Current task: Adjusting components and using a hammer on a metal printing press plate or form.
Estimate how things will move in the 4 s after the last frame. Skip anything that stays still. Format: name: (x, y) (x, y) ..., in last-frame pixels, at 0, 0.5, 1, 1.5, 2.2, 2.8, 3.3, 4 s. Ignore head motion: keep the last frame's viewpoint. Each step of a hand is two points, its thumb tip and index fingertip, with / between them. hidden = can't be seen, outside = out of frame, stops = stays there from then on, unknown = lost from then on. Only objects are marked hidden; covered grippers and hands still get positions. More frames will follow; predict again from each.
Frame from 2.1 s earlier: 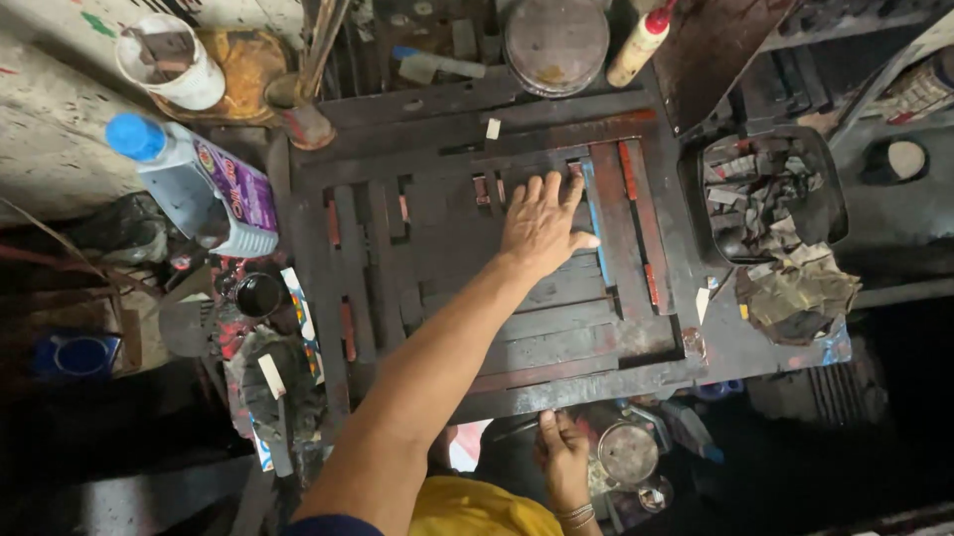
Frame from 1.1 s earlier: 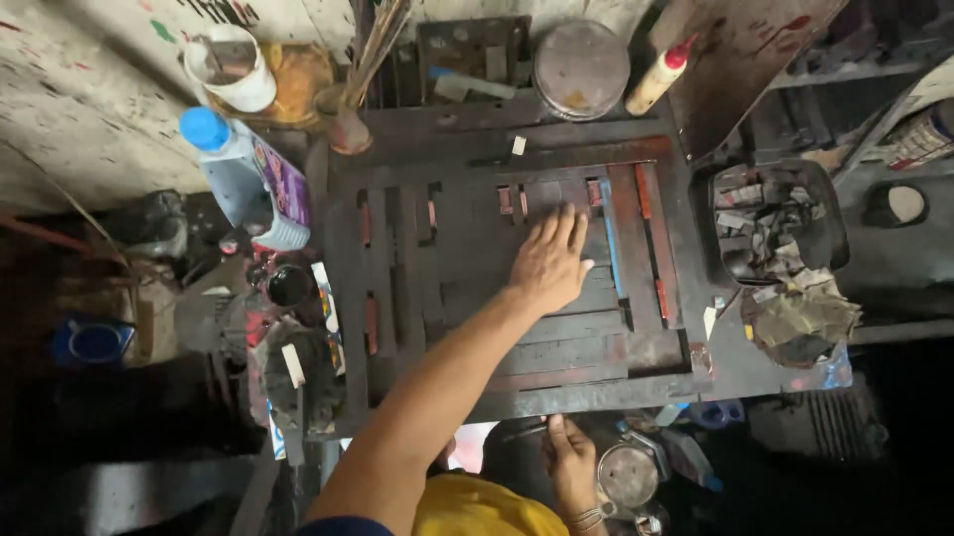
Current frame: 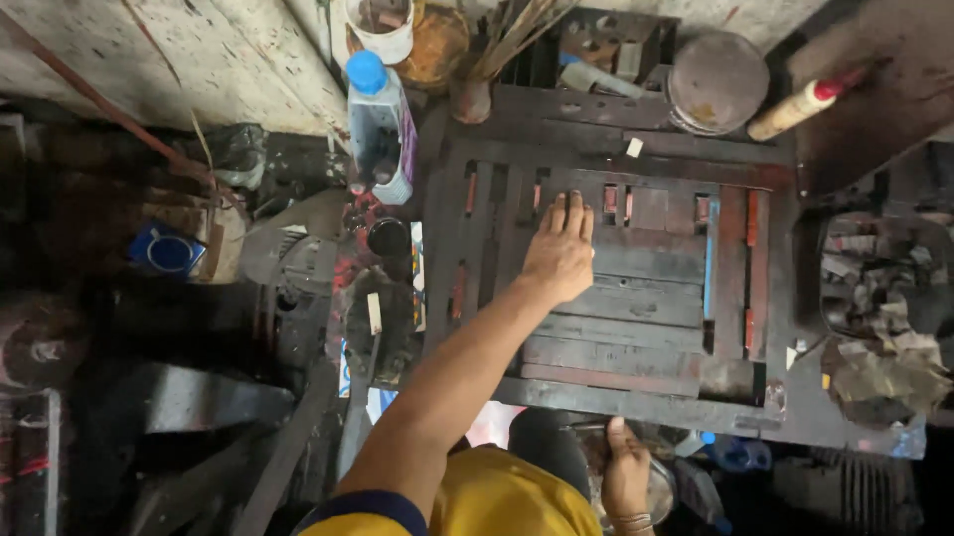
dark metal rod-shaped hammer tool: (592, 426) (590, 426) (646, 484) outside (952, 347) (883, 309) (891, 307) (905, 277)
left hand: (585, 251)/(582, 206) (588, 259)/(587, 203) (549, 259)/(513, 188) (486, 355)/(466, 305) (481, 397)/(485, 366) (493, 412)/(497, 367) (493, 405)/(500, 363) (510, 435)/(503, 378)
right hand: (616, 423)/(598, 445) (619, 419)/(604, 443) (624, 422)/(613, 449) outside (939, 385)/(941, 380) (892, 345)/(918, 358) (888, 335)/(903, 318) (883, 277)/(915, 291)

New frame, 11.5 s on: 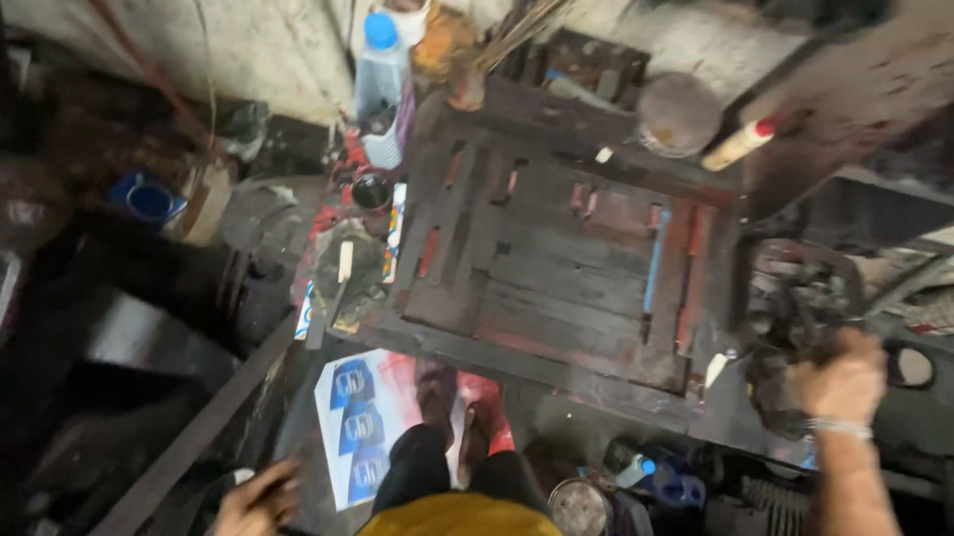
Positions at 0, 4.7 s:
left hand: (280, 484)/(291, 458) (570, 200)/(565, 189)

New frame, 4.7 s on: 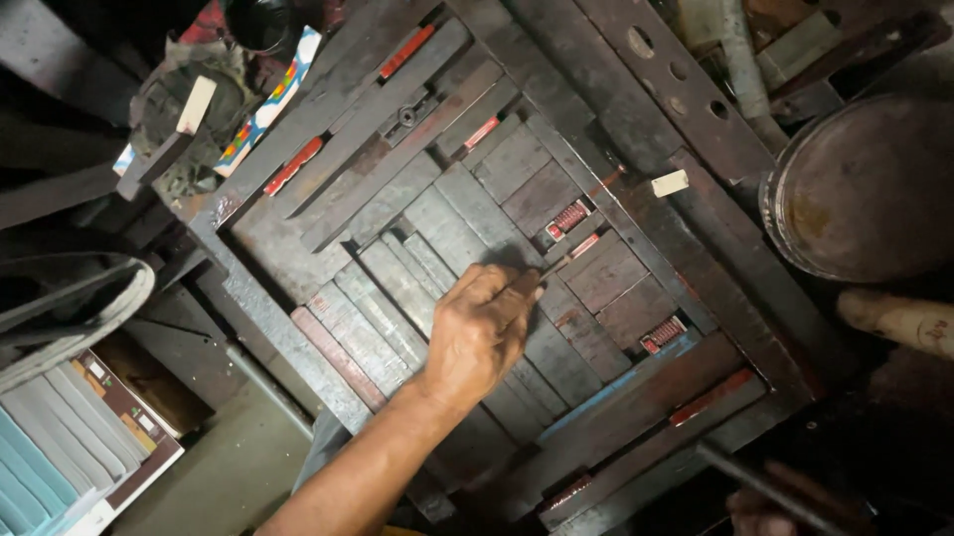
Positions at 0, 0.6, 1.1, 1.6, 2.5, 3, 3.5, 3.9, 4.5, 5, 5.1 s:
dark metal rod-shaped hammer tool: hidden (623, 289) (590, 272) (584, 272) hidden hidden (743, 496) (781, 334) (646, 230) (654, 231) (662, 220)
thin metal punch: (552, 270) (546, 279) (538, 277) (537, 273) (567, 246) (576, 238) (574, 237) (571, 241) (570, 234) (570, 235) (575, 226)
left hand: (532, 298)/(534, 278) (526, 306)/(530, 287) (522, 303)/(525, 282) (521, 308)/(527, 282) (535, 271)/(552, 241) (553, 256)/(556, 239) (551, 255)/(552, 248) (547, 262)/(559, 237) (544, 260)/(555, 233) stops

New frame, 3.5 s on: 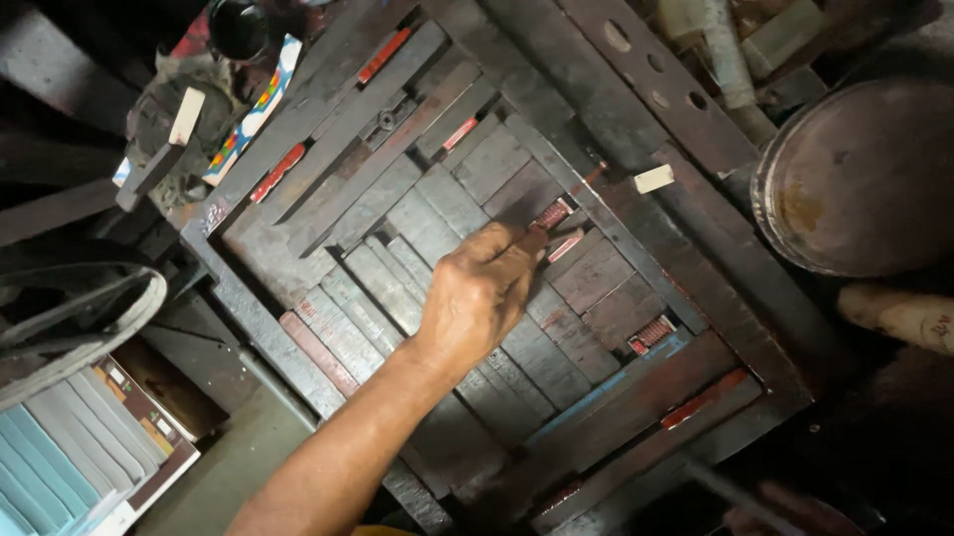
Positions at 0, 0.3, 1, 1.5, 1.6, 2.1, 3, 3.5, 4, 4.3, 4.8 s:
dark metal rod-shaped hammer tool: (738, 499) (771, 334) (631, 229) (638, 229) (646, 218) (620, 225) (617, 225) (641, 237) (645, 243) (641, 233) (661, 235)
left hand: (536, 254)/(537, 247) (533, 262)/(544, 236) (530, 260)/(540, 233) (527, 261)/(539, 232) (525, 264)/(539, 232) (524, 266)/(542, 232) (526, 262)/(541, 231) (522, 266)/(541, 230) (519, 267)/(537, 230) (519, 265)/(539, 228) (520, 250)/(532, 227)
right hand: (903, 496)/(898, 454) (757, 356)/(753, 330) (613, 236)/(617, 211) (626, 231)/(631, 209) (633, 226)/(636, 201) (623, 235)/(625, 211) (619, 231)/(625, 211) (626, 235)/(631, 218) (622, 239)/(631, 224) (621, 234)/(626, 217) (654, 236)/(660, 217)

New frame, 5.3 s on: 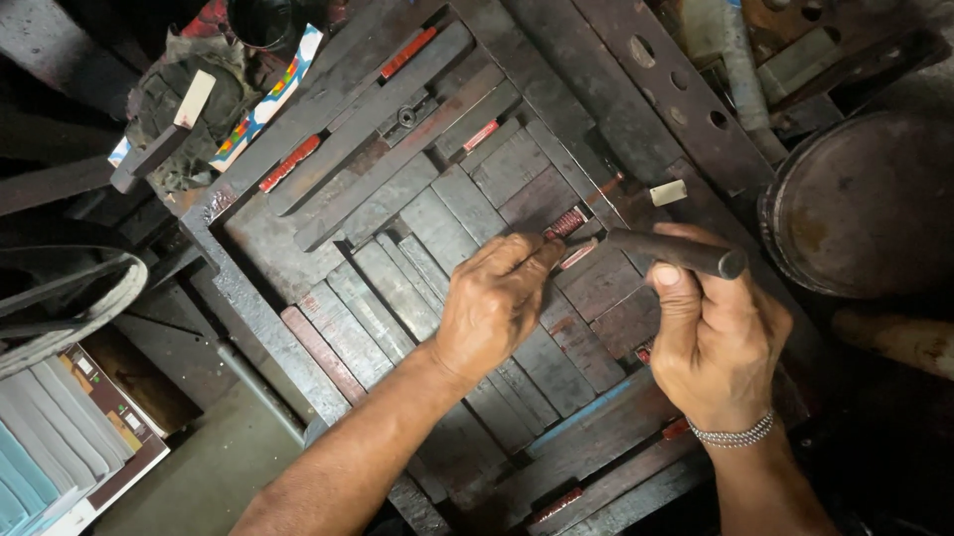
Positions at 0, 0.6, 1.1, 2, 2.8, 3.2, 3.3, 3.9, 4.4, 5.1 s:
dark metal rod-shaped hammer tool: (674, 250) (668, 239) (672, 249) (645, 220) (655, 238) (640, 229) (655, 239) (780, 268) (752, 282) (737, 282)
thin metal punch: (578, 246) (578, 239) (579, 244) (570, 231) (570, 244) (572, 234) (570, 245) (546, 253) (546, 263) (550, 260)
left hand: (542, 270)/(561, 241) (534, 276)/(563, 239) (533, 278)/(561, 243) (532, 277)/(557, 242) (531, 284)/(554, 248) (527, 283)/(553, 246) (526, 284)/(553, 246) (520, 276)/(526, 254) (518, 289)/(529, 269) (522, 287)/(528, 269)
right hand: (664, 254)/(669, 229) (653, 246)/(656, 223) (649, 250)/(657, 233) (648, 241)/(650, 220) (654, 243)/(656, 228) (648, 250)/(654, 246) (659, 250)/(666, 245) (770, 273)/(751, 264) (739, 286)/(733, 261) (720, 288)/(717, 265)

